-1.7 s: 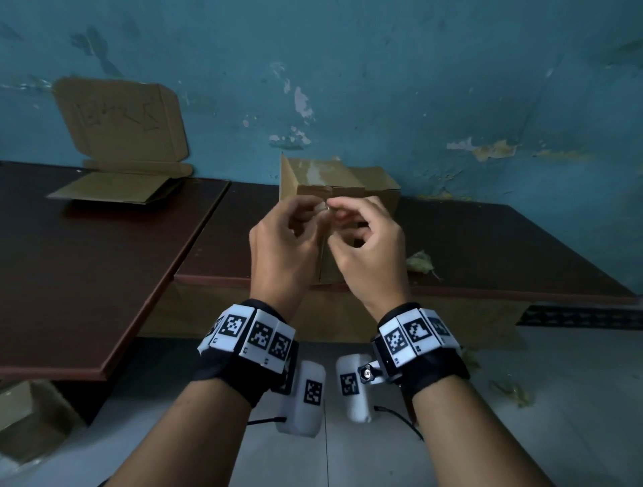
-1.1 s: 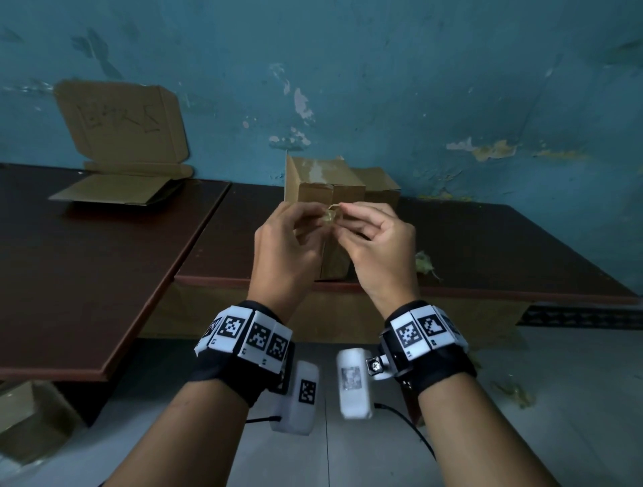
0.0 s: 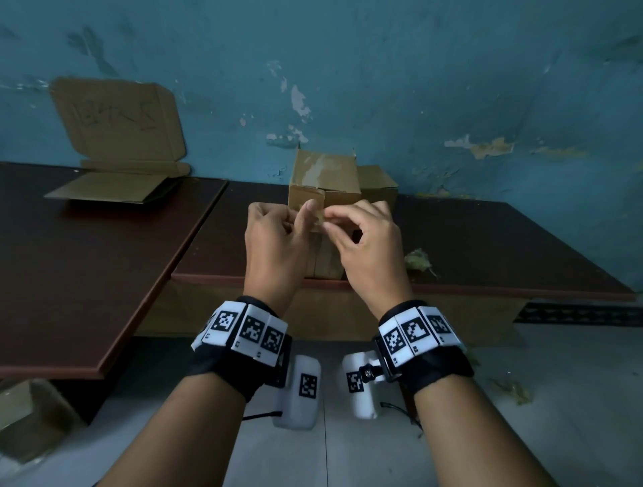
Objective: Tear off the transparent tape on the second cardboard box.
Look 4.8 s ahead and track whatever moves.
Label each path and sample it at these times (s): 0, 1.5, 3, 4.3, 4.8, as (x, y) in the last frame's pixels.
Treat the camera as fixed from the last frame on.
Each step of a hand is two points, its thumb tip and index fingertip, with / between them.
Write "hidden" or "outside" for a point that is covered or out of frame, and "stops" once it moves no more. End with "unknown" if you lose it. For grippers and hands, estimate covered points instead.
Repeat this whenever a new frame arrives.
crumpled yellowish tape: (320, 217) (325, 213) (327, 226) (331, 236) (320, 235)
left hand: (310, 200)/(307, 223) (320, 219)/(316, 203) (316, 226)/(316, 220) (316, 230)/(311, 231) (320, 246)/(317, 222)
right hand: (325, 226)/(328, 215) (336, 219)/(338, 207) (333, 229)/(332, 223) (331, 244)/(335, 232) (328, 235)/(333, 235)

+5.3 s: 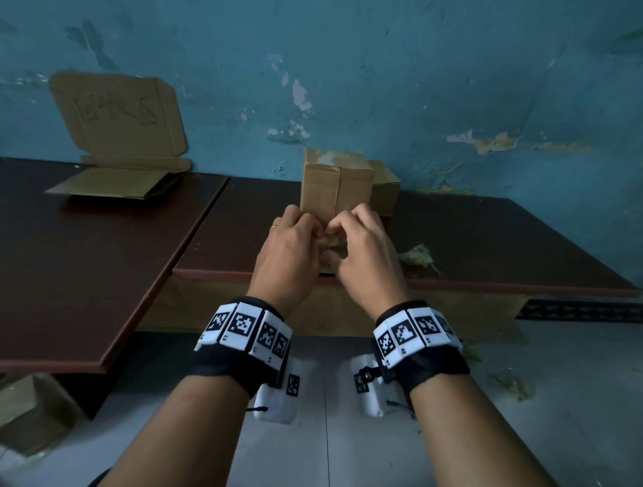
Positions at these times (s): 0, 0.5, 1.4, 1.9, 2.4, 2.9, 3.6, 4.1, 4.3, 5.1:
tall brown cardboard box: (336, 206) (336, 205) (331, 207) (332, 208) (330, 206) (344, 184) (330, 199) (330, 204) (328, 214) (330, 213)
crumpled yellowish tape: (331, 241) (326, 242) (326, 252) (325, 260) (322, 257) (318, 225) (331, 188) (334, 173) (333, 175) (337, 181)
left hand: (317, 237)/(316, 235) (317, 254)/(323, 233) (315, 247)/(316, 241) (322, 265)/(318, 254) (310, 248)/(312, 249) (307, 250)/(306, 204) (334, 219)/(317, 194) (311, 209)/(299, 173) (304, 210)/(298, 179) (317, 207)/(309, 188)
right hand: (327, 256)/(331, 235) (330, 243)/(336, 236) (343, 261)/(333, 247) (337, 265)/(333, 243) (327, 263)/(328, 254) (323, 236)/(330, 226) (348, 193)/(348, 184) (348, 214)/(360, 187) (350, 212)/(358, 183) (354, 218)/(359, 191)

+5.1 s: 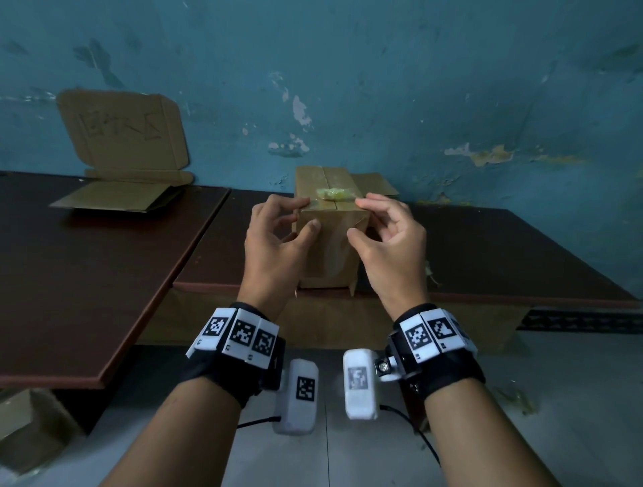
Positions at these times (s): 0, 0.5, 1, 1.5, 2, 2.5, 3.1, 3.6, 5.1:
tall brown cardboard box: (329, 227) (327, 226) (325, 229) (326, 229) (325, 230) (327, 231) (313, 230) (313, 230) (307, 228)
crumpled yellowish tape: (336, 195) (336, 194) (332, 194) (330, 194) (327, 195) (331, 196) (315, 196) (317, 197) (321, 200)
clear tape strip: hidden hidden hidden hidden hidden hidden hidden (322, 210) (339, 212)
left hand: (315, 221)/(308, 203) (318, 223)/(308, 206) (317, 226)/(322, 223) (313, 217)/(311, 219) (308, 212)/(306, 215) (323, 225)/(318, 216) (299, 207)/(294, 212) (318, 227)/(307, 214) (326, 209)/(324, 215)
right hand: (352, 231)/(358, 204) (336, 231)/(358, 198) (332, 237)/(347, 204) (326, 236)/(343, 209) (331, 222)/(341, 214) (341, 218)/(347, 221) (321, 226)/(342, 201) (346, 218)/(345, 213) (347, 224)/(354, 215)

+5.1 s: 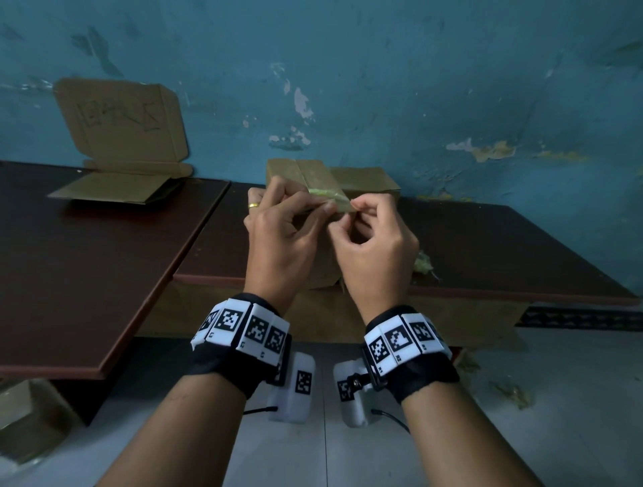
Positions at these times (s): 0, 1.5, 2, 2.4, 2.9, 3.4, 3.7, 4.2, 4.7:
crumpled yellowish tape: (323, 193) (320, 190) (319, 189) (317, 192) (320, 194) (332, 207) (331, 207) (330, 206) hidden
left hand: (328, 202)/(326, 207) (321, 202)/(319, 205) (323, 203)/(323, 208) (318, 200)/(314, 211) (321, 205)/(314, 216) (329, 221)/(329, 203) (346, 217)/(346, 208) (349, 217)/(340, 205) (343, 209)/(337, 210)
right hand: (349, 217)/(357, 208) (340, 227)/(352, 195) (354, 227)/(356, 197) (363, 220)/(350, 201) (367, 203)/(363, 196) (357, 201)/(362, 207) (349, 207)/(363, 210) (360, 210)/(358, 208) (353, 220)/(351, 210)

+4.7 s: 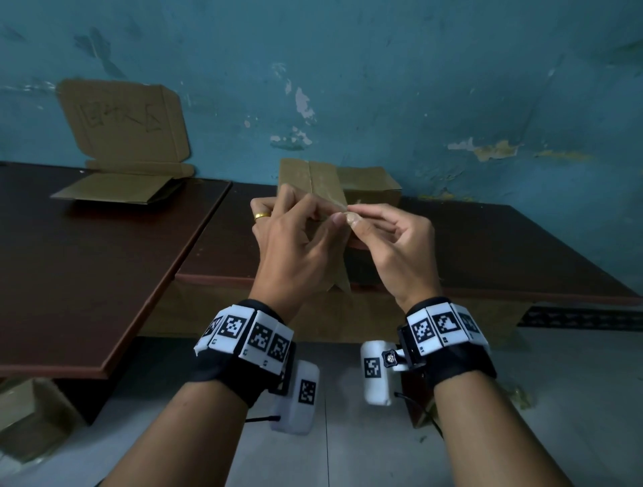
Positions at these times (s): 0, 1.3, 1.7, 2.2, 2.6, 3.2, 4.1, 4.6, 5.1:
tall brown cardboard box: (312, 222) (316, 226) (322, 230) (323, 232) (324, 236) (334, 241) (340, 242) stops
crumpled yellowish tape: hidden (327, 211) (324, 212) (337, 215) (334, 218) (335, 214) (353, 219) (349, 215) (341, 214)
clear tape strip: (347, 215) hidden hidden hidden hidden hidden (347, 206) (336, 205) (297, 194)
left hand: (344, 209)/(338, 210) (308, 202)/(310, 204) (330, 217)/(337, 204) (337, 222)/(330, 217) (325, 211)/(319, 217) (325, 229)/(316, 203) (345, 231)/(322, 223) (323, 211)/(321, 217) (300, 207)/(304, 232)
right hand: (354, 220)/(353, 210) (328, 241)/(337, 205) (340, 216)/(347, 225) (346, 222)/(348, 209) (323, 230)/(333, 222) (345, 216)/(352, 230) (354, 197)/(376, 237) (333, 211)/(364, 233) (353, 203)/(356, 227)

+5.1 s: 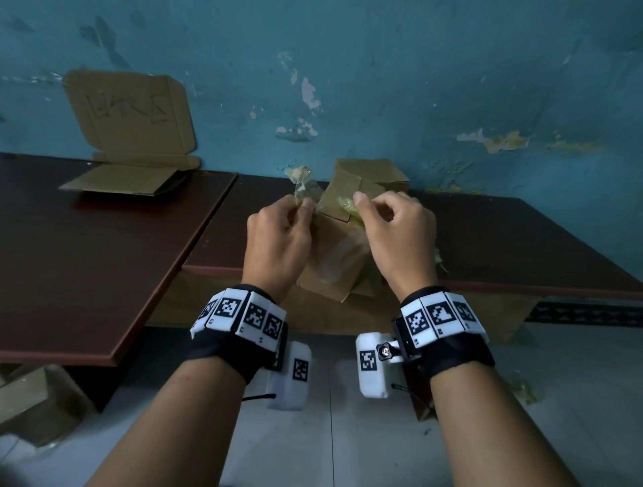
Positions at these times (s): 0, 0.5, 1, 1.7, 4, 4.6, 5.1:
tall brown cardboard box: (347, 235) (345, 238) (343, 239) (345, 235) (337, 234) (328, 234) (331, 234)
clear tape strip: (303, 185) (290, 186) (285, 198) (289, 201) (302, 197) (332, 196) (339, 195)
left hand: (306, 198)/(310, 223) (299, 197)/(309, 219) (289, 213)/(305, 214) (296, 221)/(296, 205) (296, 202)/(293, 201) (320, 200)/(317, 199) (324, 198)/(334, 206)
right hand: (360, 194)/(364, 219) (363, 201)/(359, 203) (342, 209)/(356, 198) (348, 209)/(364, 194) (351, 208)/(355, 192) (339, 215)/(348, 194) (357, 203)/(357, 197)

